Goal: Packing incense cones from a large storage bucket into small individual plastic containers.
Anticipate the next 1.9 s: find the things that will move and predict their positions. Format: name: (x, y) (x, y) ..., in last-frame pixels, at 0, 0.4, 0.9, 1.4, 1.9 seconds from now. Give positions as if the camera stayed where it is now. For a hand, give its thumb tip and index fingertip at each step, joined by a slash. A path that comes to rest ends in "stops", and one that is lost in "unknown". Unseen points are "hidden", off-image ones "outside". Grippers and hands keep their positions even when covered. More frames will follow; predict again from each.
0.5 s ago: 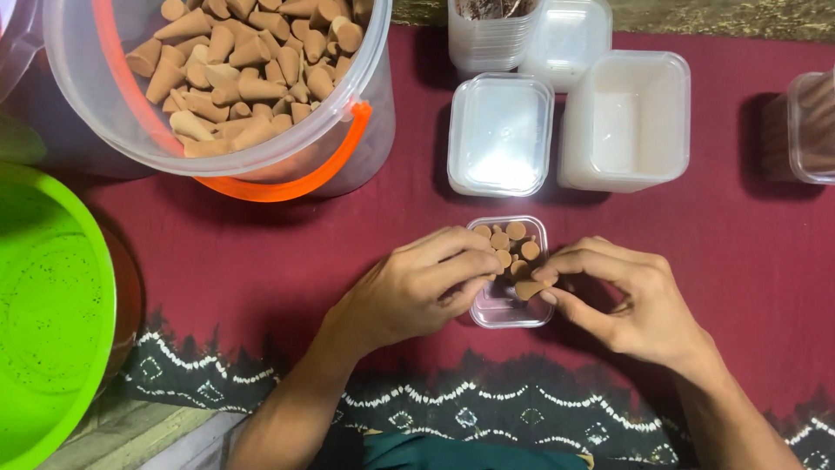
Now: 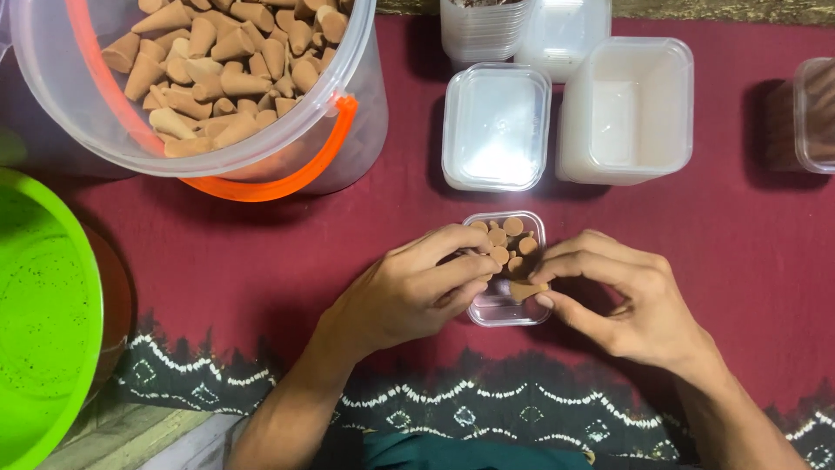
brown incense cone: (527, 291) (559, 276) (538, 295) (531, 282) (522, 291)
left hand: (483, 269)/(489, 268) (475, 273)/(476, 278) (477, 283)/(475, 284) (475, 284)/(459, 288) (488, 286)/(488, 284)
right hand: (539, 296)/(536, 283) (563, 292)/(557, 266) (537, 315)/(525, 286) (541, 301)/(542, 265) (533, 309)/(528, 271)

